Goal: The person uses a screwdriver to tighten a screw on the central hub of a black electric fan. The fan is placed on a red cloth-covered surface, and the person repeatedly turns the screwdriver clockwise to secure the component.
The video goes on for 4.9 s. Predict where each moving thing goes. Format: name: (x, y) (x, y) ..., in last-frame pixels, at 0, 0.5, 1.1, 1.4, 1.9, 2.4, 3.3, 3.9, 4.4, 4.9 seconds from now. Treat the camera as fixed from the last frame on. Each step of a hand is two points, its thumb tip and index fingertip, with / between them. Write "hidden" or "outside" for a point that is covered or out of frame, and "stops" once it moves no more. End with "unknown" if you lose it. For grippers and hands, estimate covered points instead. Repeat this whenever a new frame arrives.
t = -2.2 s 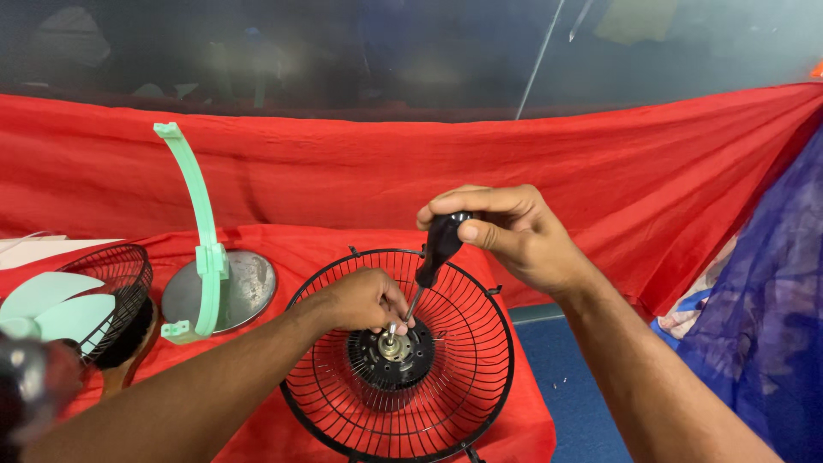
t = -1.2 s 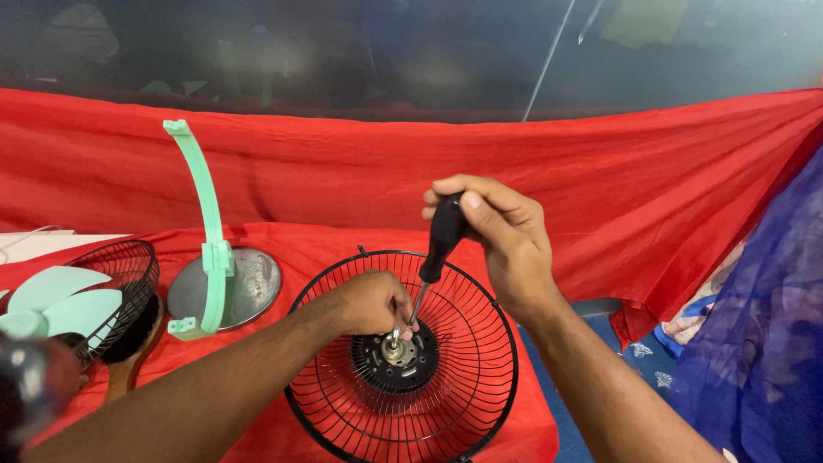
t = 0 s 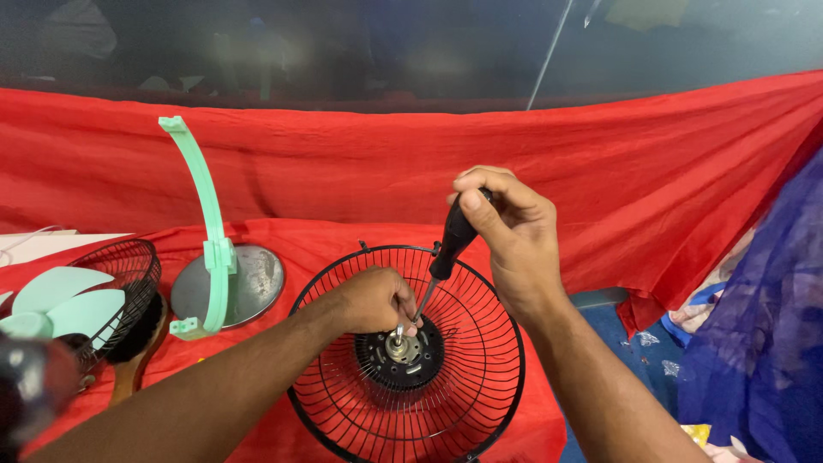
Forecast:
left hand: (413, 334)/(411, 322) (411, 334)/(413, 324) (410, 331)/(406, 324) (412, 333)/(408, 324) (411, 339)/(403, 331) (411, 342)/(410, 318) (398, 333)/(416, 296) (400, 322)/(411, 298) (393, 348)/(392, 320) (393, 356)/(398, 313)
right hand: (464, 198)/(457, 182) (466, 236)/(464, 205) (454, 212)/(455, 196) (450, 215)/(455, 197) (448, 227)/(442, 207) (455, 210)/(436, 188) (456, 216)/(460, 182) (456, 222)/(460, 184) (447, 215)/(452, 179) (445, 215)/(451, 179)

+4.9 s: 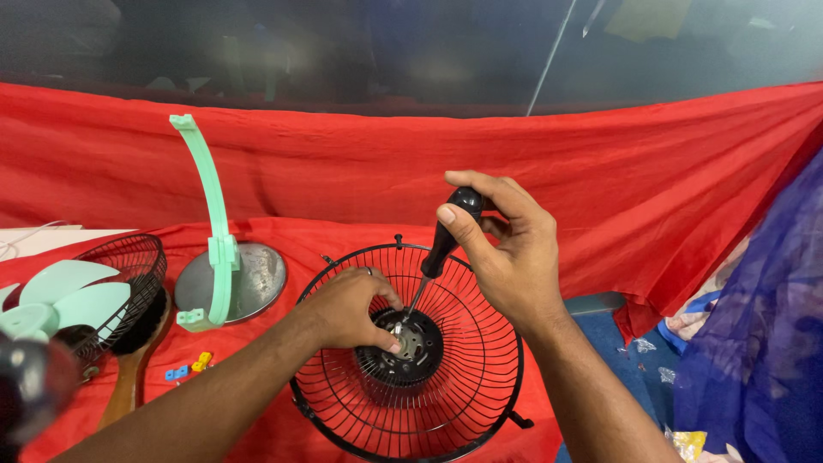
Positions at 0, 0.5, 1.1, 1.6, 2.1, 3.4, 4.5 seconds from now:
left hand: (390, 354)/(396, 312) (389, 346)/(369, 330) (362, 320)/(365, 265) (338, 273)/(337, 245) (358, 269)/(357, 240) (394, 337)/(393, 317) (400, 340)/(397, 313)
right hand: (442, 213)/(448, 179) (434, 218)/(439, 181) (443, 219)/(447, 184) (440, 220)/(444, 185) (436, 221)/(443, 184) (466, 230)/(456, 192) (450, 201)/(454, 172)

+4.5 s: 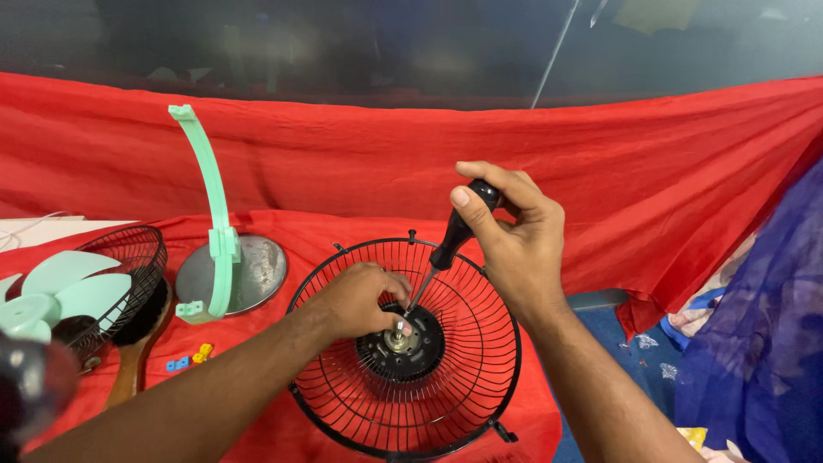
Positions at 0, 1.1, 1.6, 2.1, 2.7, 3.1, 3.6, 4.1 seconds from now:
black-handled screwdriver: (447, 246) (442, 242) (435, 248) (440, 241) (446, 248) (443, 245) (471, 270) (482, 279)
left hand: (403, 336)/(400, 309) (405, 337)/(402, 311) (403, 339)/(401, 316) (404, 336)/(396, 312) (403, 338)/(398, 314) (402, 339)/(399, 314) (386, 331)/(402, 305) (406, 344)/(383, 333)
right hand: (455, 197)/(459, 166) (443, 192)/(448, 165) (449, 207)/(436, 178) (445, 193)/(454, 161) (475, 206)/(467, 180) (463, 210)/(458, 171) (498, 236)/(517, 211) (520, 240)/(538, 241)

